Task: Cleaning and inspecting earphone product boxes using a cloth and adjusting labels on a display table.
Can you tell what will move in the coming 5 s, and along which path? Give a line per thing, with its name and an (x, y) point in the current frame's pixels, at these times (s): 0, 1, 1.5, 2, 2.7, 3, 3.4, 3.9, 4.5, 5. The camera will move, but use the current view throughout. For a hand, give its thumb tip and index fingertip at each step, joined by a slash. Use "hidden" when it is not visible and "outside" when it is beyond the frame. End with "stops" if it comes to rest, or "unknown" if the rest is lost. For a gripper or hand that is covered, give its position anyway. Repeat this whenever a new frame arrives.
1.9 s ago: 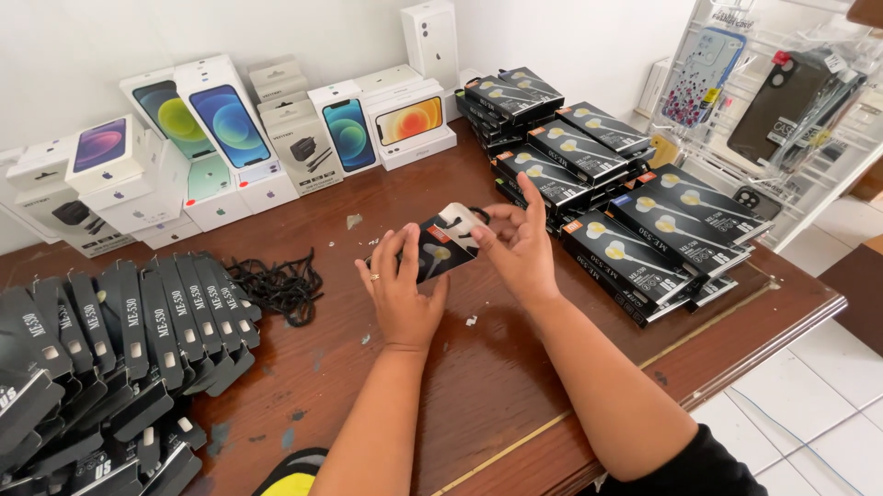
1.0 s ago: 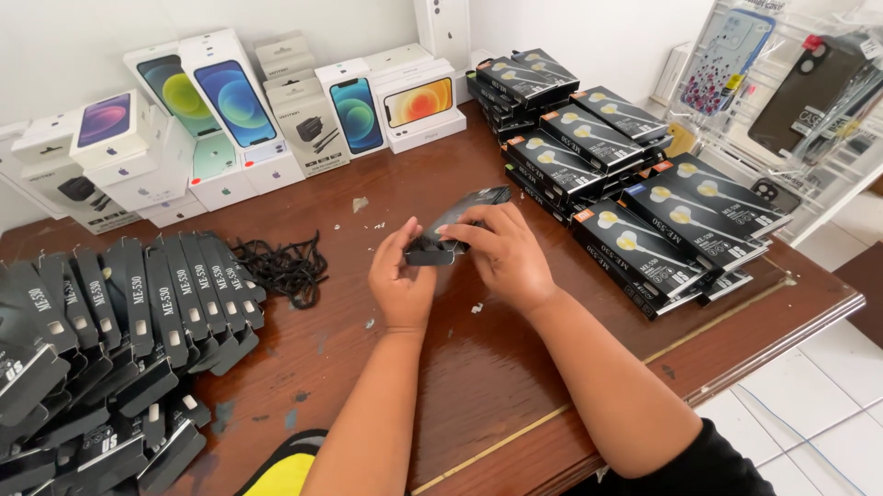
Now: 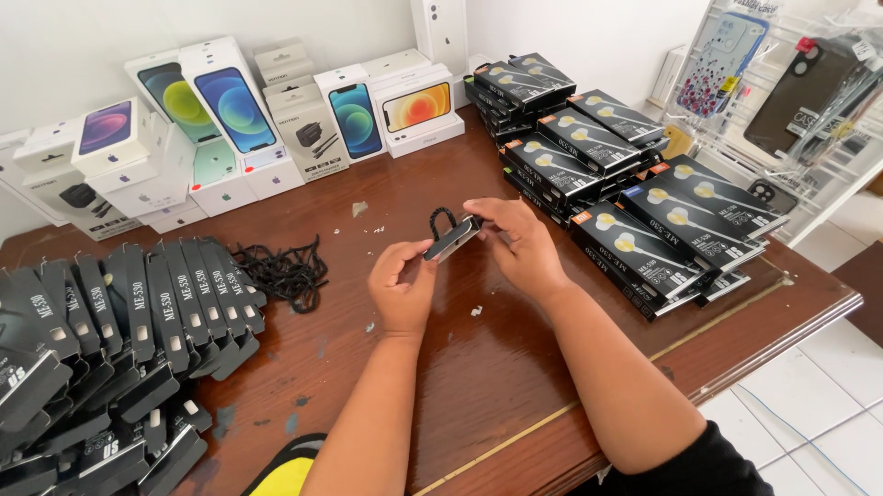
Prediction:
black earphone box: (457, 234) (443, 230) (462, 214) (466, 212) (458, 213) stops
short black cord: (441, 216) (464, 243) (431, 214) (444, 216) (436, 215) (438, 214) (441, 218) (445, 224) (443, 220) (437, 228)
left hand: (437, 252)/(429, 243) (446, 253)/(445, 260) (430, 244)/(426, 239) (443, 246)/(441, 243) (447, 244)/(442, 239) (448, 245)/(443, 239) (452, 249)/(451, 245) (453, 257)/(446, 246) (451, 257)/(448, 230) (451, 255)/(447, 231)
right hand: (476, 231)/(468, 208) (486, 218)/(492, 195) (439, 255)/(445, 244) (453, 244)/(459, 238) (460, 234)/(456, 230) (456, 238)/(459, 240) (458, 244)/(466, 246) stops

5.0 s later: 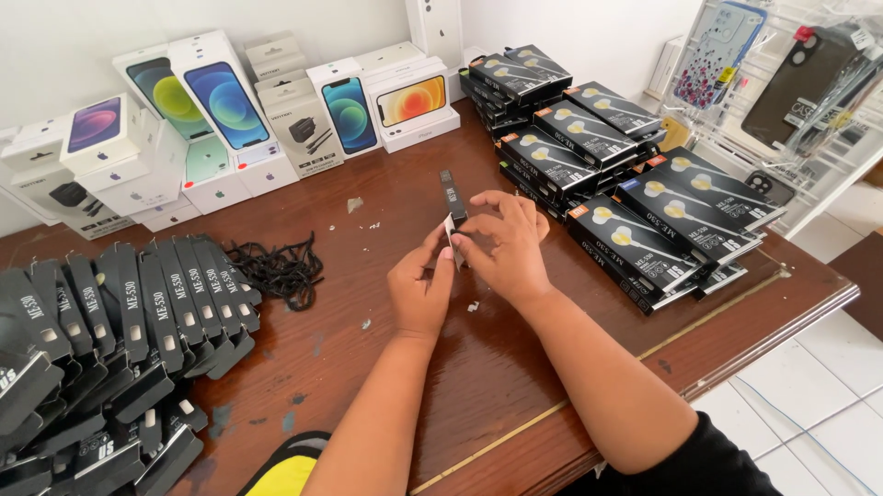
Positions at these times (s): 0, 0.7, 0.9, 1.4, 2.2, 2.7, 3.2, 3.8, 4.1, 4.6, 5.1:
black earphone box: (453, 204) (443, 210) (444, 207) (442, 206) (446, 206) (439, 255) (432, 230) (439, 217) (429, 211) (411, 212) (386, 239)
left hand: (446, 250)/(442, 225) (438, 244)/(429, 235) (429, 237)/(435, 234) (438, 241)/(444, 237) (438, 238)/(436, 235) (393, 243)/(399, 240) (295, 250)/(276, 247) (348, 233)/(306, 226) (431, 240)/(420, 221) (413, 238)/(360, 222) (453, 265)/(448, 219)
right hand: (451, 239)/(462, 235) (448, 244)/(454, 236) (450, 242)/(455, 238) (460, 247)/(464, 243) (448, 243)/(451, 237) (476, 280)/(443, 212) (436, 282)/(447, 202) (458, 246)/(474, 193) (460, 250)/(471, 189) (460, 245)/(460, 211) (454, 253)/(443, 221)

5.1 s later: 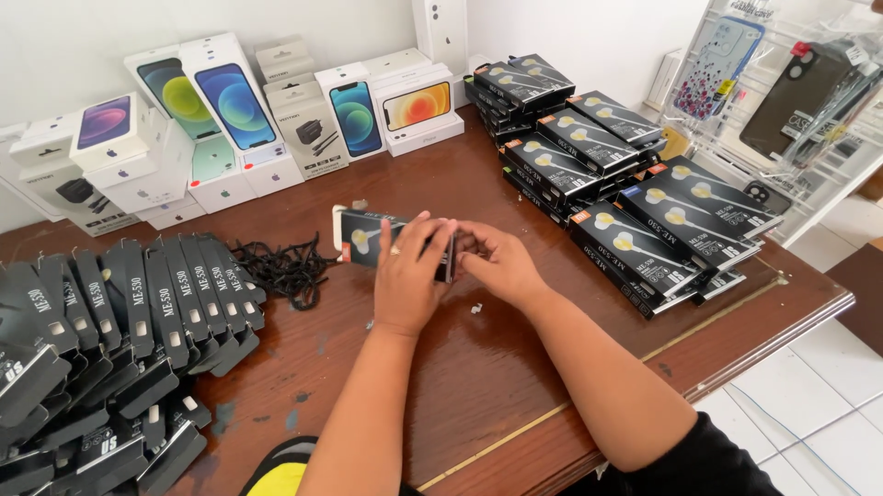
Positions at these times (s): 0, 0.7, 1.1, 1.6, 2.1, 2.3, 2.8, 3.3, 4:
black earphone box: (392, 241) (392, 242) (414, 216) (430, 219) (446, 221) (444, 222) (438, 229) (437, 244) (441, 248)
left hand: (457, 268)/(454, 223) (452, 267)/(460, 234) (466, 285)/(422, 204) (440, 262)/(418, 211) (467, 273)/(461, 237) (459, 268)/(457, 235) (454, 280)/(451, 240) (458, 279)/(461, 268) (432, 258)/(444, 263)
right hand: (458, 256)/(448, 225) (475, 261)/(462, 221) (471, 251)/(464, 229) (473, 252)/(471, 227) (482, 244)/(482, 219) (479, 239)/(475, 221) (483, 240)/(468, 217) (494, 255)/(480, 235) (429, 482)/(407, 459)

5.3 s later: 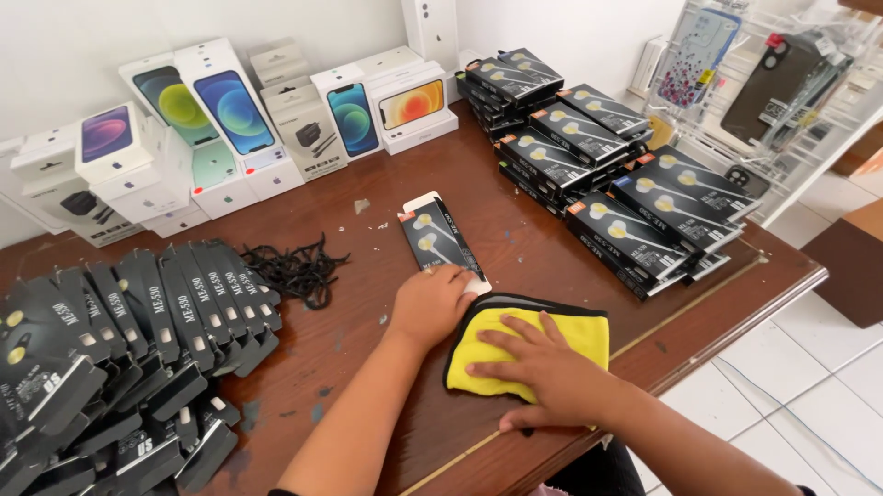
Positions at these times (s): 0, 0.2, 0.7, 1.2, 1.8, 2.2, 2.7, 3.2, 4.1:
black earphone box: (439, 244) (437, 249) (437, 271) (439, 275) (443, 273) (439, 263) (413, 272) (415, 273) (438, 291)
yellow cloth with black trim: (528, 350) (562, 346) (517, 292) (480, 251) (543, 343) (537, 347) (535, 346) (544, 317) (474, 254)
left hand: (473, 297)/(470, 275) (476, 310)/(467, 280) (474, 350)/(471, 320) (468, 343)/(469, 314) (464, 330)/(462, 317) (458, 300)/(452, 297) (444, 319)/(438, 310) (477, 333)/(456, 292) (492, 378)/(482, 332)
right hand: (497, 432)/(470, 370) (521, 362)/(511, 343) (477, 296)/(465, 285) (446, 244)/(436, 237) (505, 338)/(499, 329) (506, 356)/(495, 342) (503, 351)/(494, 340) (515, 305)/(510, 289) (441, 239)/(437, 238)

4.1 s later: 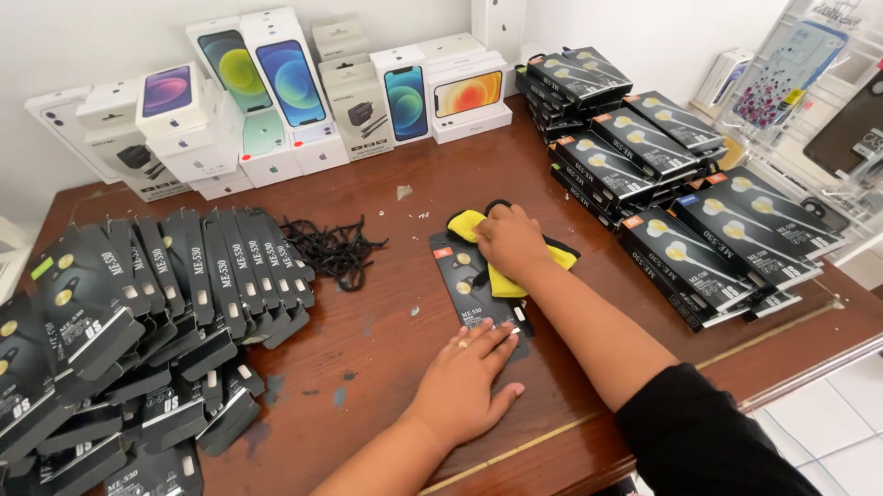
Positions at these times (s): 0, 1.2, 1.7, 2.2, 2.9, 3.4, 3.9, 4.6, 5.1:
black earphone box: (473, 288) (474, 285) (458, 257) (486, 204) (466, 204) (459, 211) (451, 211) (493, 207) (500, 208)
yellow cloth with black trim: (509, 254) (553, 419) (545, 416) stops
left hand: (520, 387)/(514, 337) (493, 350)/(484, 293) (454, 289)/(441, 261) (489, 276)/(471, 237) (479, 266)/(458, 236) (453, 261)/(446, 242) (457, 263)/(470, 256) (473, 271)/(447, 231) (489, 276)/(476, 237)
right hand: (480, 234)/(475, 232) (533, 464)/(507, 434) (459, 323)/(465, 263) (524, 237)/(510, 215) (481, 274)/(482, 233) (483, 267)/(484, 239) (472, 300)/(471, 251) (510, 247)/(501, 235) (506, 252)/(504, 227)

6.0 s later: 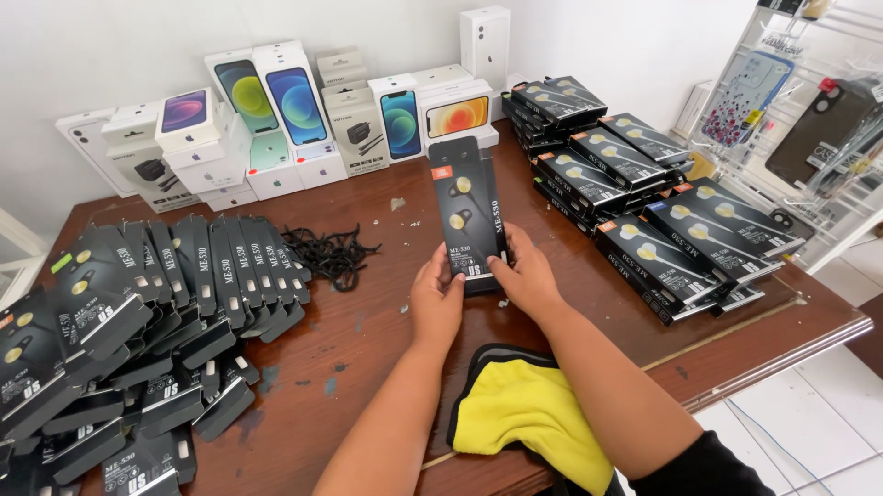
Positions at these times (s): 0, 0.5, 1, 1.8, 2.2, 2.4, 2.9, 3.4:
black earphone box: (468, 216) (471, 216) (470, 216) (465, 222) (347, 185) (183, 186) (124, 295) (122, 296)
left hand: (461, 277)/(447, 242) (460, 277)/(447, 243) (462, 278)/(448, 243) (462, 277)/(442, 242) (340, 248)/(304, 196) (185, 272)/(147, 218) (134, 334)/(121, 318) (134, 333)/(121, 319)
right hand: (490, 260)/(495, 226) (491, 260)/(497, 230) (492, 258)/(495, 228) (478, 259)/(489, 229) (356, 227)/(379, 172) (219, 243)/(222, 176) (138, 315)/(131, 285) (130, 315)/(128, 286)

